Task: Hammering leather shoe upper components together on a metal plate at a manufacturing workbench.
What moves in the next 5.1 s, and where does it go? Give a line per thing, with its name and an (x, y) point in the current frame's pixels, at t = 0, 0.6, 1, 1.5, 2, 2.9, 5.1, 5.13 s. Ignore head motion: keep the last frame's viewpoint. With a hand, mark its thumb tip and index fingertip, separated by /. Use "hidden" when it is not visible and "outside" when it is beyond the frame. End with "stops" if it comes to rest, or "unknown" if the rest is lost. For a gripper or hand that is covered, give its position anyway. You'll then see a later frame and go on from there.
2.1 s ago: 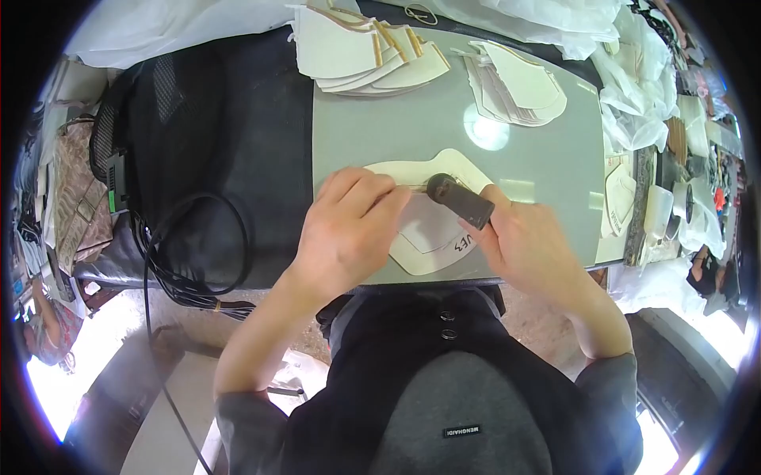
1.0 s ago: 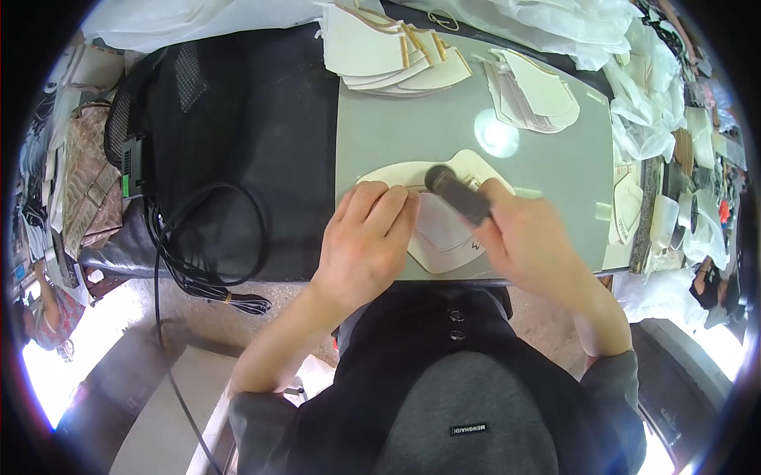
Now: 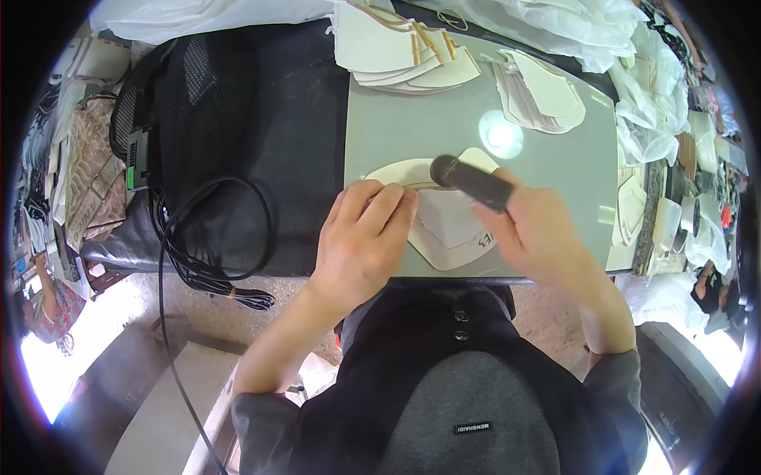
cobbler's hammer with wooden handle: (480, 186) (456, 194) (441, 197) (485, 148) (509, 149) (483, 182) (506, 207) (505, 207)
left hand: (399, 214)/(411, 194) (401, 211)/(409, 189) (400, 214)/(404, 200) (398, 213)/(400, 189) (400, 206)/(408, 188) (395, 192)/(402, 181) (394, 237)/(376, 200) (398, 238)/(378, 201)
right hand: (469, 206)/(496, 205) (454, 209)/(487, 208) (444, 207)/(480, 200) (464, 172)/(485, 176) (491, 173)/(504, 185) (481, 176)/(473, 217) (498, 217)/(477, 206) (497, 217)/(477, 207)

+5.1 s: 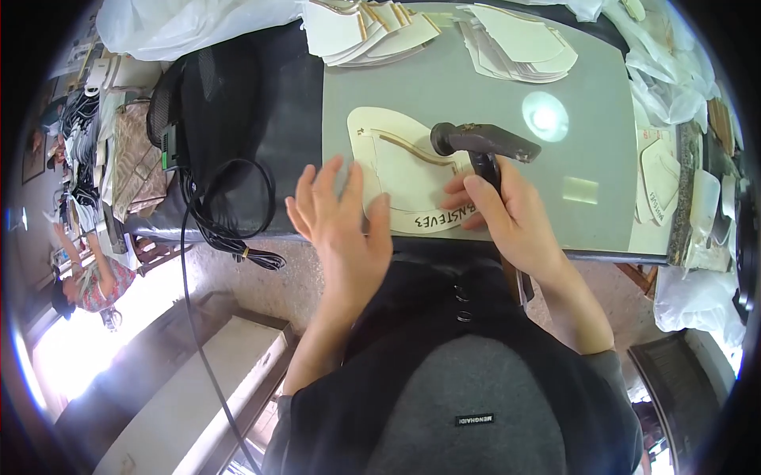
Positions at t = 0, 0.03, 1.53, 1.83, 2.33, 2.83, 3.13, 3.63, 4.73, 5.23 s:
cobbler's hammer with wooden handle: (485, 166) (484, 166) (485, 168) (487, 169) (539, 115) (545, 137) stops
cream cardboard template with lettering: (421, 222) (421, 222) (421, 222) (414, 226) (420, 242) stops
white leather shoe upper piece: (413, 179) (413, 179) (413, 179) (406, 186) (428, 194) (412, 191) (409, 191) (405, 198) (415, 207) (419, 202)
left hand: (373, 201)/(353, 166) (377, 202)/(356, 168) (383, 192)/(382, 154) (388, 188)/(364, 149) (373, 171)/(375, 149) (386, 166)/(380, 161) (387, 169)/(364, 142) (390, 168)/(364, 147) (391, 172)/(365, 143) (390, 171)/(368, 142)
right hand: (471, 176)/(459, 169) (470, 176)/(458, 169) (470, 180)/(462, 188) (472, 181)/(464, 187) (530, 139)/(542, 120) (431, 211)/(436, 175) (425, 196)/(430, 173) (408, 172)/(415, 162) (412, 175)/(415, 163) (419, 170)/(416, 168)

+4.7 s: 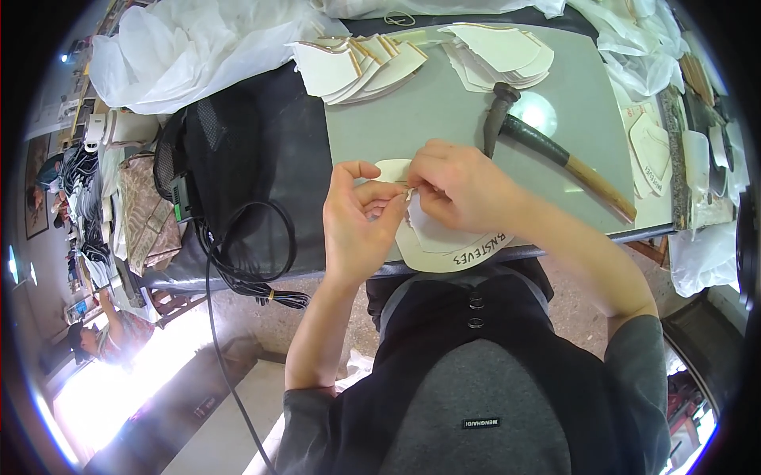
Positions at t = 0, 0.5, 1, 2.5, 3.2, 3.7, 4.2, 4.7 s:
cobbler's hammer with wooden handle: (537, 140) (537, 140) (537, 140) (492, 172) (453, 176) (444, 171) (505, 161) (488, 178)
left hand: (402, 196)/(374, 172) (402, 195)/(377, 171) (394, 202)/(404, 189) (407, 224)/(409, 195) (409, 221)/(408, 194) (411, 224)/(402, 202) (409, 223)/(389, 210) (393, 199)/(386, 188)
right hand: (423, 197)/(423, 185) (428, 191)/(425, 189) (454, 216)/(437, 194) (511, 192)/(507, 170) (475, 186)/(495, 170) (465, 183)/(483, 165) (482, 198)/(498, 182) (491, 213)/(516, 198)

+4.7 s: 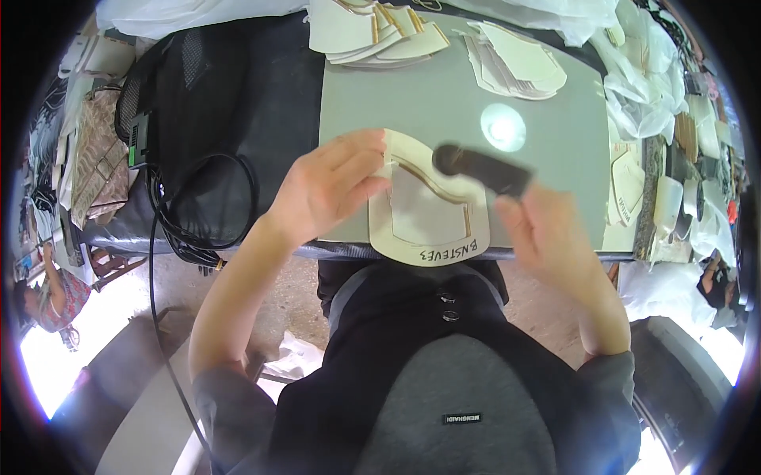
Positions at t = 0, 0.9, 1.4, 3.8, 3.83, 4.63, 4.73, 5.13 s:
cobbler's hammer with wooden handle: (491, 173) (536, 150) (541, 154) stops
white leather shoe upper piece: (424, 216) (424, 216) (421, 217) (375, 35) stops
white leather shoe upper piece: (523, 57) (523, 57) (523, 57) (408, 203) stops
left hand: (377, 175)/(375, 161) (384, 177)/(396, 157) (391, 206)/(389, 183) (386, 187)/(363, 151) (386, 187)/(364, 151) (380, 192)/(350, 149) (380, 194)/(352, 150) (380, 202)/(374, 160)
right hand: (484, 208)/(509, 199) (517, 167)/(539, 150) (442, 230)/(469, 163) (460, 243)/(463, 217) (460, 243)/(463, 217) (450, 248)/(437, 212) (451, 248)/(439, 212) (441, 252)/(421, 227)

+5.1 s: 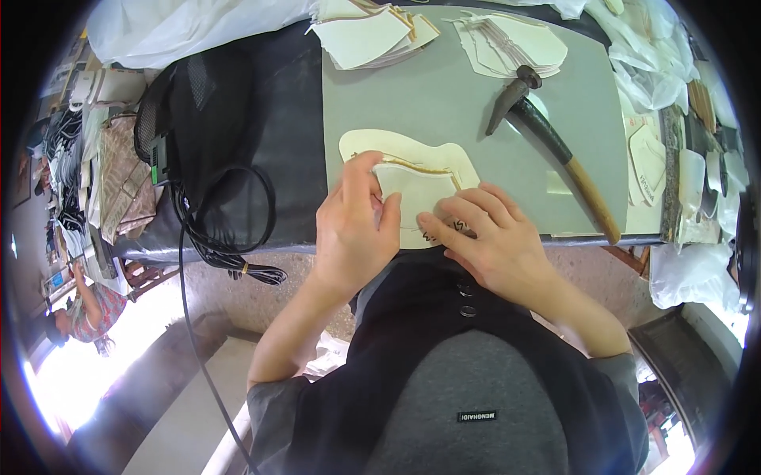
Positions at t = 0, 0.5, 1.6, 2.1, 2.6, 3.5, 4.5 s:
cobbler's hammer with wooden handle: (547, 134) (547, 134) (547, 134) (538, 125) (487, 193) (473, 191) (454, 184)
white leather shoe upper piece: (415, 196) (427, 208) (438, 217) (437, 210) stops
left hand: (388, 201)/(376, 161) (411, 186)/(414, 169) (411, 205)/(428, 186) (410, 201)/(430, 184) (413, 200)/(430, 185) (390, 195)/(404, 176) (384, 191)/(387, 175)
right hand: (454, 245)/(430, 222) (458, 228)/(449, 184) (477, 215)/(452, 182) (541, 149)/(543, 111) (490, 211)/(515, 201) (478, 212)/(506, 203) (457, 200)/(482, 191)

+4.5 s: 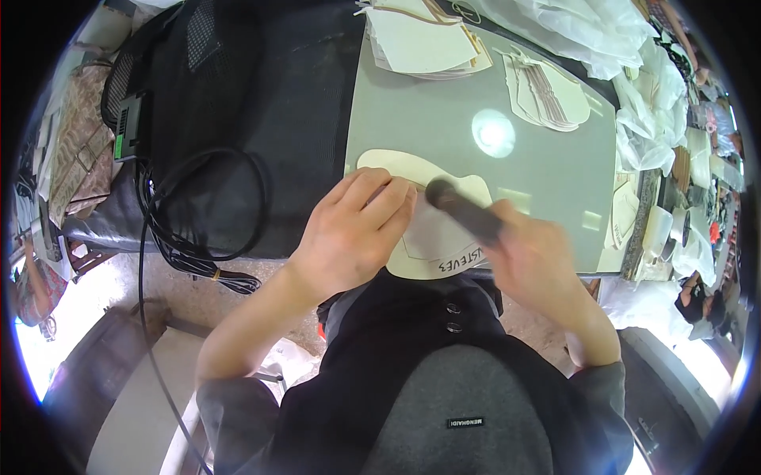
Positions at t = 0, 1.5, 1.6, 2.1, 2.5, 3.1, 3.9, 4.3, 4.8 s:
cobbler's hammer with wooden handle: (471, 216) (459, 207) (462, 207) (467, 172) (445, 189) (449, 197) (450, 191) (488, 242) (530, 204)
left hand: (395, 210)/(407, 195) (389, 193)/(394, 184) (384, 208)/(394, 193) (383, 207)/(398, 190) (382, 209)/(397, 193) (382, 208)/(397, 189) (384, 205)/(378, 186) (382, 198)/(382, 174) (366, 176)/(378, 157)
right hand: (473, 233)/(496, 227) (460, 230)/(491, 227) (463, 229)/(491, 223) (466, 198)/(496, 195) (451, 213)/(484, 205) (457, 219)/(487, 209) (454, 213)/(483, 201) (497, 261)/(516, 251) (510, 230)/(526, 226)

